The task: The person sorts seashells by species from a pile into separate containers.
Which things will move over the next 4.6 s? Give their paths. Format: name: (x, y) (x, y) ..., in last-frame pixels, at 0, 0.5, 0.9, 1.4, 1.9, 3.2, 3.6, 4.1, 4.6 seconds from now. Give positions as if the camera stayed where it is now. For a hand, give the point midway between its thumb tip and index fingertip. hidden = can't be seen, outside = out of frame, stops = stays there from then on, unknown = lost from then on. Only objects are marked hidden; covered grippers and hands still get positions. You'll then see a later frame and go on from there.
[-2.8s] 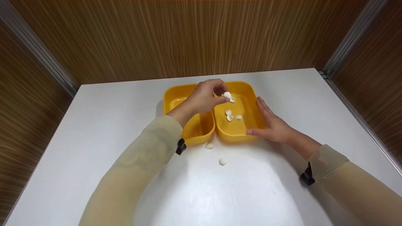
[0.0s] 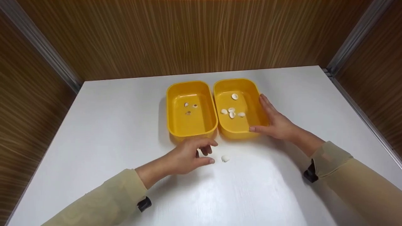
white seashell: hidden (212, 144) (213, 144) (212, 145) (212, 151) (210, 154) (210, 155) (211, 159) (218, 141)

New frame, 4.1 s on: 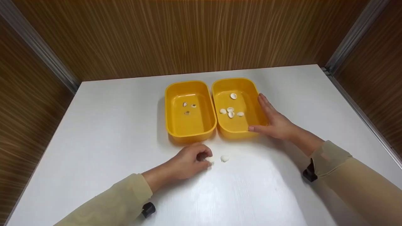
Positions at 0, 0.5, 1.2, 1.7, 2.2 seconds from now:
white seashell: (210, 159) (217, 141) (232, 108) (235, 111) (235, 114)
left hand: (214, 160) (222, 141) (236, 108) (240, 110) (240, 113)

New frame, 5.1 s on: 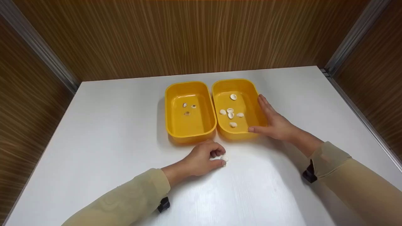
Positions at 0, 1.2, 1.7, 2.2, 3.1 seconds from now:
white seashell: (224, 158) (225, 158) (225, 159) (228, 158) (230, 110)
left hand: (228, 158) (228, 159) (229, 159) (232, 157) (234, 112)

